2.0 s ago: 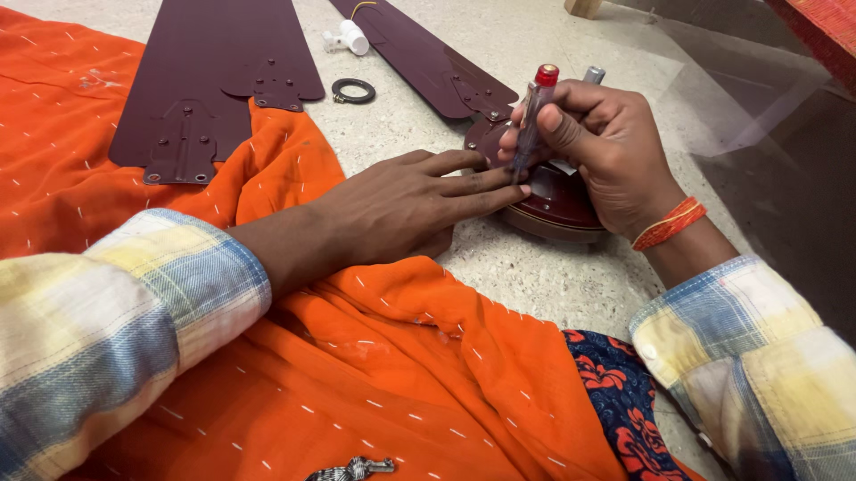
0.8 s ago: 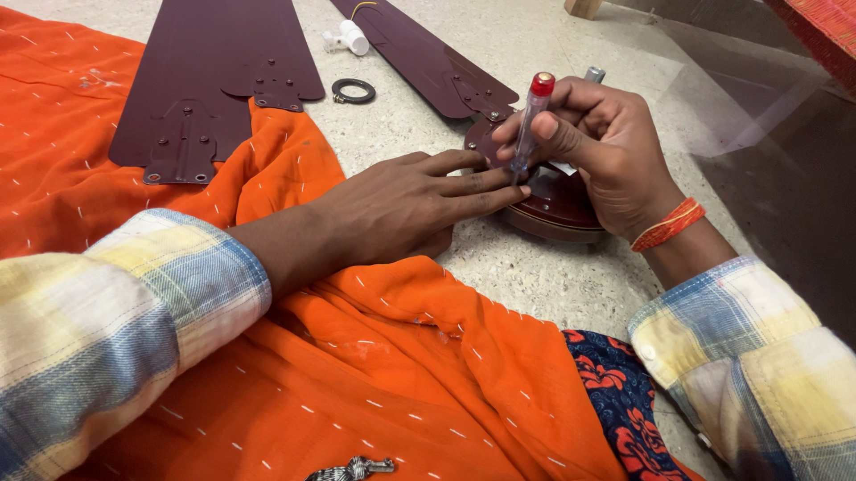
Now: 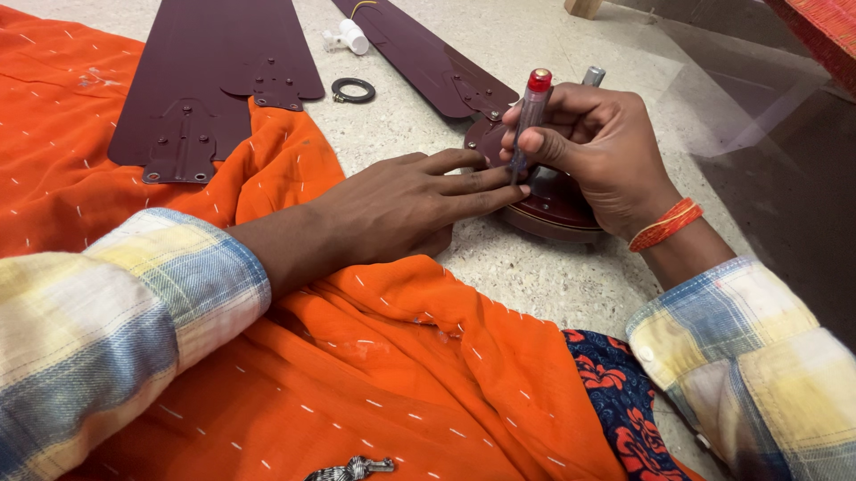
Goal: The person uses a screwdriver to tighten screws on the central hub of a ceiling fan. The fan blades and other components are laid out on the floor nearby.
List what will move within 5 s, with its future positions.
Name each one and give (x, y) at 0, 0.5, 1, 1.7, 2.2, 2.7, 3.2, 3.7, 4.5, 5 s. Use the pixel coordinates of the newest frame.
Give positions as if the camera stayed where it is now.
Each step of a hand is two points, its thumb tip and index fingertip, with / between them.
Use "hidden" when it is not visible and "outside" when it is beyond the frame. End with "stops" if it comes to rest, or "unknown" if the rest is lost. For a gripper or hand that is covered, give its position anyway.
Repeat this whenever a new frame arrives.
right hand: (517, 139)/(513, 118) (530, 128)/(516, 121) (531, 127)/(514, 114) (519, 139)/(511, 117) (526, 129)/(517, 116) (521, 132)/(520, 116) (530, 116)/(510, 109) (522, 126)/(519, 116) stops

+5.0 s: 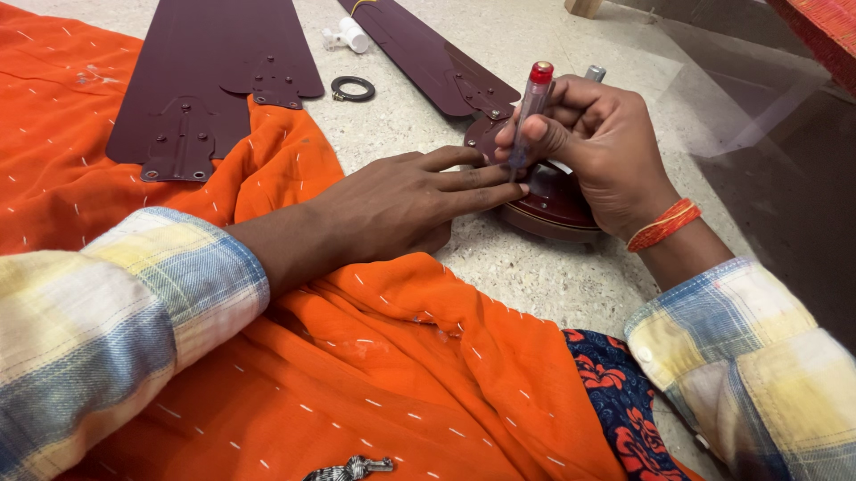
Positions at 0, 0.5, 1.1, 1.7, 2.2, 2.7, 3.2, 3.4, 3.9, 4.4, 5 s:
right hand: (524, 125)/(519, 120) (531, 117)/(512, 105) (520, 129)/(513, 117) (521, 129)/(516, 114) (517, 129)/(511, 119) (526, 115)/(509, 111) (526, 118)/(506, 99) (523, 123)/(515, 99) (518, 131)/(514, 102) (520, 127)/(516, 107) (524, 124)/(508, 103)

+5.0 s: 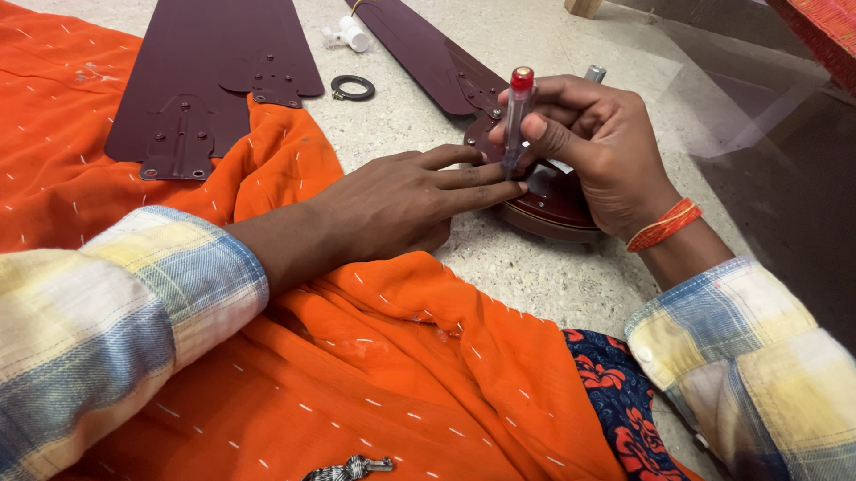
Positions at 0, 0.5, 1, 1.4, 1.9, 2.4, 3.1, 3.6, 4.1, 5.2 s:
clear screwdriver with red cap: (515, 123) (529, 119) (534, 116) (536, 118) (532, 118) stops
right hand: (524, 123)/(508, 102) (522, 123)/(512, 115) (528, 122)/(514, 100) (523, 127)/(524, 104) (547, 102)/(519, 108) (537, 110)/(521, 110) (539, 106)/(516, 106) (533, 121)/(521, 110) (545, 104)/(515, 107) (519, 129)/(514, 111)

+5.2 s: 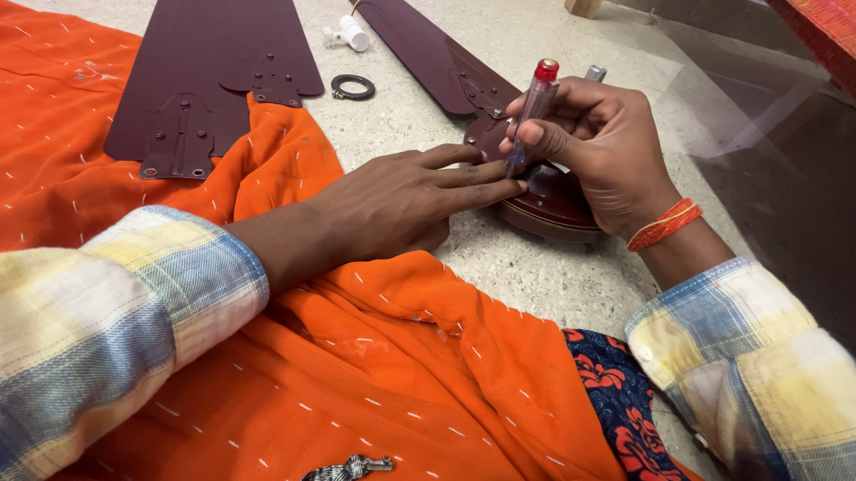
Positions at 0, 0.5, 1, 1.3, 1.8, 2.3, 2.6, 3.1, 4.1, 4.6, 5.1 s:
right hand: (521, 129)/(515, 110) (542, 109)/(512, 103) (540, 115)/(516, 109) (529, 119)/(517, 111) (524, 122)/(523, 110) (553, 93)/(513, 107) (543, 102)/(518, 112) (535, 111)/(514, 106) (532, 107)/(512, 111) (523, 120)/(516, 114) (521, 124)/(512, 107)

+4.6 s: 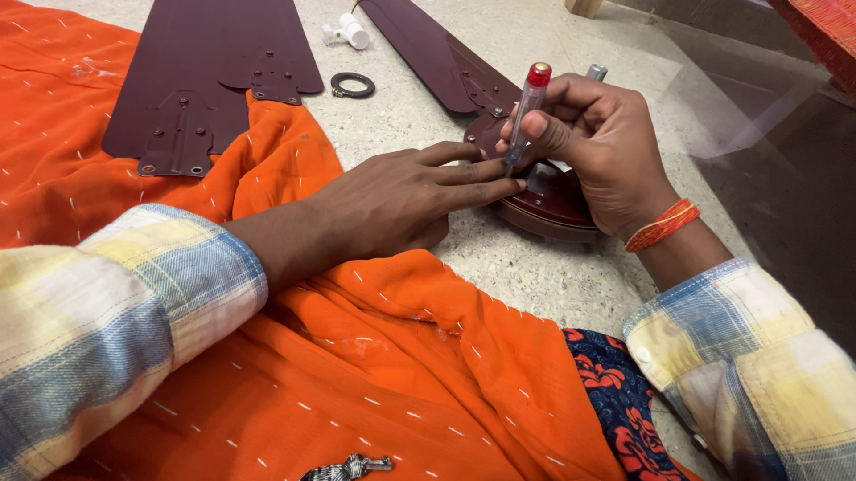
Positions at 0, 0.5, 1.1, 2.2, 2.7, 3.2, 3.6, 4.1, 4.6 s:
clear screwdriver with red cap: (524, 118) (521, 116) (530, 112) (557, 87) (555, 85) (552, 85) (552, 84) (544, 84) (546, 89)
left hand: (438, 227)/(518, 181) (437, 225)/(516, 181) (435, 222)/(515, 180) (430, 207)/(503, 171) (442, 214)/(508, 186) (444, 204)/(504, 181) (441, 202)/(503, 177) (437, 194)/(497, 173) (436, 192)/(497, 172)
right hand: (526, 118)/(518, 112) (524, 122)/(515, 105) (530, 110)/(516, 106) (580, 59)/(554, 65) (571, 58)/(555, 61) (564, 54)/(550, 62) (556, 53)/(552, 56) (541, 59)/(536, 61) (547, 59)/(543, 64)

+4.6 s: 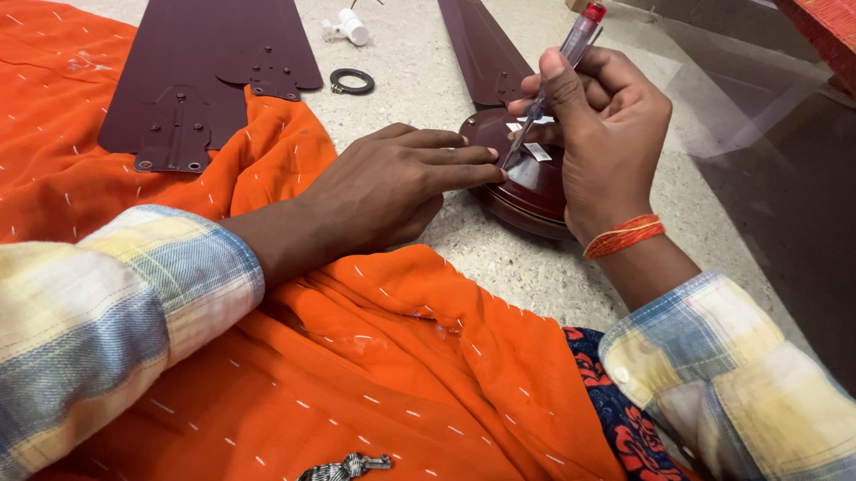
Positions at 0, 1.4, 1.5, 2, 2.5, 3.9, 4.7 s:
clear screwdriver with red cap: (550, 86) (541, 88) (541, 88) (547, 86) (543, 86) (515, 95) (520, 99)
right hand: (551, 55)/(547, 60) (543, 68)/(536, 56) (544, 69)/(535, 58) (551, 62)/(542, 52) (545, 65)/(536, 52) (500, 98)/(500, 94) (543, 71)/(548, 15)

